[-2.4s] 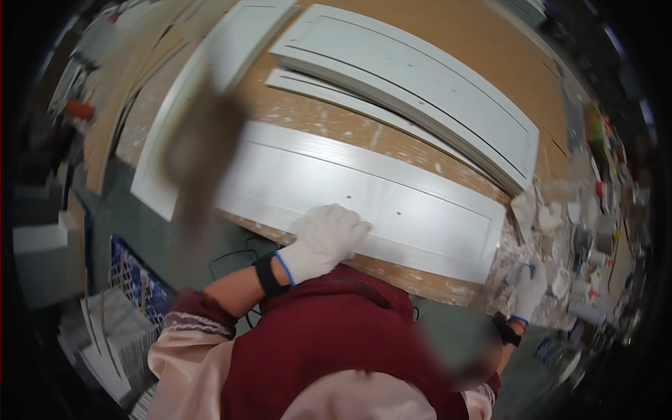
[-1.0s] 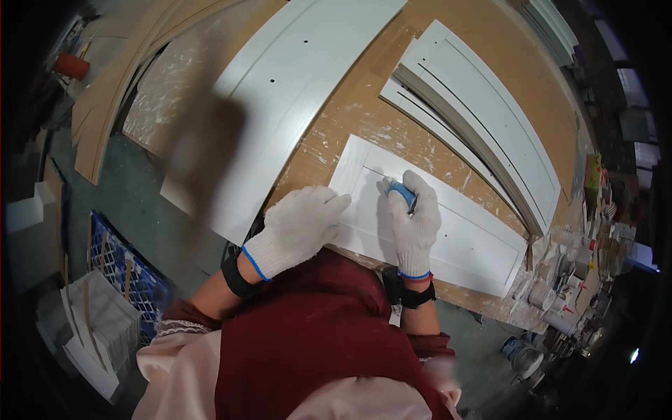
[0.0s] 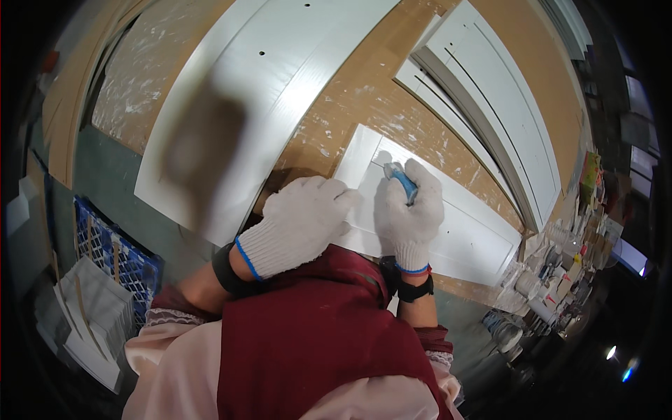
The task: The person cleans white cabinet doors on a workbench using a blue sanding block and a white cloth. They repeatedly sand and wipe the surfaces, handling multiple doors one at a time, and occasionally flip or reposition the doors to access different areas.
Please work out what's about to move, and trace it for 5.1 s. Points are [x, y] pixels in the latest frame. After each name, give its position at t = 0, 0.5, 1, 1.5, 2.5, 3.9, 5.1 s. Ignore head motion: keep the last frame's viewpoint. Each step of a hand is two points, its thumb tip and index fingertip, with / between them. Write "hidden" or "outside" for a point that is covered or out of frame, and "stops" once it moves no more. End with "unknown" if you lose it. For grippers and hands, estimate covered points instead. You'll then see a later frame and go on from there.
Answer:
blue sanding block: [402, 183] [407, 185] [427, 202] [454, 251] [366, 230] [350, 240] [395, 169]
white cabinet door with two holes: [438, 222] [438, 223] [461, 233] [450, 230] [434, 233] [432, 231] [433, 225]
left hand: [339, 229]/[351, 197] [340, 229]/[352, 198] [334, 225]/[349, 200] [325, 219]/[328, 206] [317, 232]/[316, 221] stops
right hand: [398, 181]/[409, 166] [399, 180]/[410, 165] [418, 197]/[433, 187] [450, 247]/[459, 236] [356, 237]/[371, 211] [338, 248]/[350, 225] [387, 172]/[398, 146]

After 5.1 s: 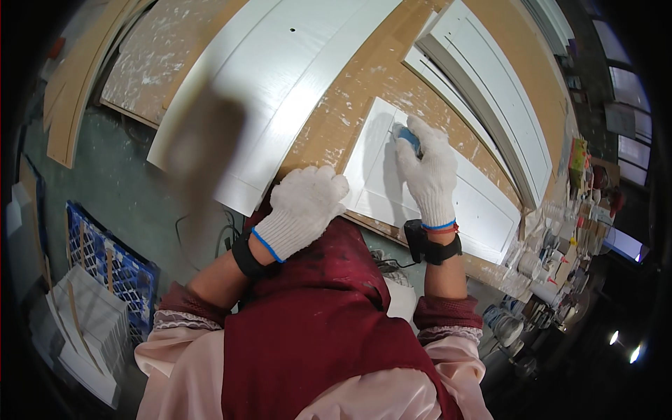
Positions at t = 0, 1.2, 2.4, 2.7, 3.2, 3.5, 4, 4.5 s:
blue sanding block: [407, 139] [402, 167] [504, 244] [510, 229] [501, 222] [500, 217] [485, 204] [484, 249]
white cabinet door with two holes: [446, 189] [453, 198] [419, 192] [401, 192] [402, 195] [412, 198] [423, 202] [408, 192]
left hand: [338, 206]/[334, 194] [336, 189]/[333, 174] [332, 149]/[316, 109] [319, 149]/[306, 111] [319, 151]/[309, 112] [325, 152]/[314, 113] [330, 153]/[316, 116] [322, 147]/[307, 109]
right hand: [400, 141]/[409, 119] [398, 171]/[402, 151] [500, 243]/[503, 237] [510, 228]/[511, 224] [502, 221]/[505, 214] [498, 215]/[501, 206] [484, 202]/[489, 192] [483, 248]/[491, 239]

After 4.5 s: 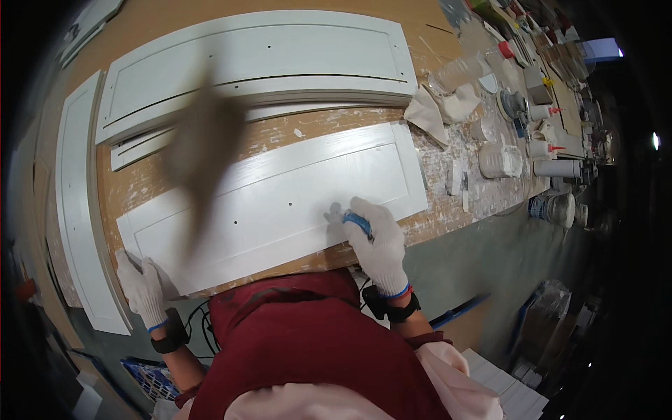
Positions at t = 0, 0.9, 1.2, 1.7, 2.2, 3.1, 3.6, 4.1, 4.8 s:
blue sanding block: [357, 222] [424, 207] [425, 211] [423, 197] [424, 212] [441, 200] [433, 196] stops
white cabinet door with two holes: [264, 213] [261, 209] [258, 209] [260, 210] [260, 210] [258, 207] [251, 213] [255, 206] [248, 213]
left hand: [143, 262]/[118, 250] [143, 260]/[119, 251] [143, 259]/[120, 250] [142, 260]/[120, 250] [143, 260]/[120, 250] [150, 271]/[122, 259] [147, 282]/[118, 269] [142, 267]/[115, 253] [223, 274]/[207, 247]
right hand: [353, 223]/[359, 201] [420, 205]/[422, 191] [421, 210]/[424, 195] [421, 197]/[424, 183] [421, 210]/[424, 196] [435, 200]/[447, 191] [423, 201]/[447, 187] [437, 164]/[458, 142] [454, 112]/[454, 95]

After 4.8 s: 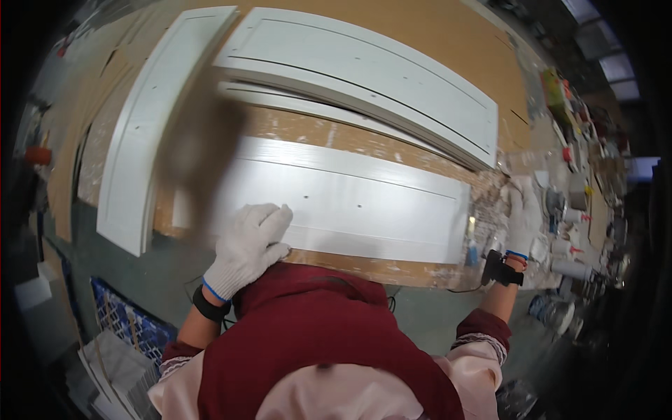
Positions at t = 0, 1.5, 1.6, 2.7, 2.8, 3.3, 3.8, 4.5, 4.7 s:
left hand: [281, 243]/[283, 211] [338, 258]/[373, 235] [338, 258]/[373, 235] [339, 257]/[376, 235] [341, 255]/[377, 234] stops
right hand: [513, 192]/[518, 178] [451, 204]/[453, 205] [449, 209]/[452, 211] [461, 183]/[461, 179] [458, 189]/[457, 185] [438, 207]/[437, 206] [438, 207]/[438, 202] [457, 195]/[457, 192] [452, 197]/[454, 194]

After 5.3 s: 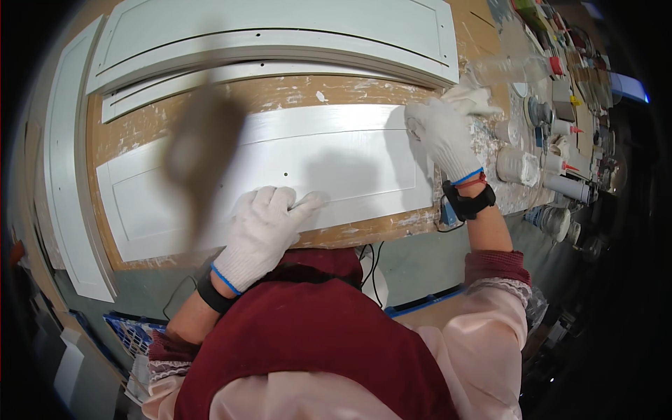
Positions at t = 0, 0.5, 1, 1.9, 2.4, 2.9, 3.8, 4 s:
white cloth: [460, 105] [461, 105] [341, 91] [345, 89] [326, 101] [236, 117] [251, 148] [313, 137]
left hand: [290, 231]/[321, 198] [291, 229]/[322, 199] [287, 236]/[305, 201] [218, 259]/[201, 226] [214, 245]/[198, 222] stops
right hand: [415, 125]/[417, 125] [416, 115]/[419, 118] [318, 117]/[302, 96] [310, 129]/[293, 118] [325, 159]/[314, 143] [222, 170]/[214, 158] [262, 152]/[269, 116] [335, 183]/[344, 140]

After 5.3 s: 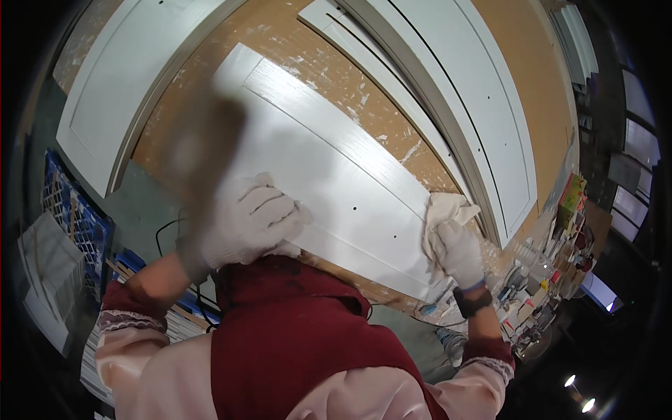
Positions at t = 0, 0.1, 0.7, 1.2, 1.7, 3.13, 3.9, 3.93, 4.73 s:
white cloth: [445, 217] [434, 206] [432, 197] [377, 144] [367, 122] [244, 140] [317, 223] [316, 217] [374, 255]
white cabinet door with two holes: [375, 223] [375, 223] [375, 223] [375, 223] [375, 223] [375, 223] [375, 209] [375, 209] [380, 219]
left hand: [289, 236]/[294, 221] [290, 234]/[292, 219] [300, 245]/[296, 217] [299, 244]/[298, 216] [295, 243]/[303, 211] [313, 236]/[319, 217] [209, 106]/[206, 55] [212, 105]/[207, 53] [236, 112]/[237, 49]
right hand: [431, 236]/[435, 229] [419, 222]/[423, 213] [419, 213]/[423, 205] [365, 160]/[369, 152] [356, 131]/[363, 124] [245, 107]/[267, 100] [271, 237]/[274, 231] [268, 227]/[270, 221] [352, 239]/[358, 242]

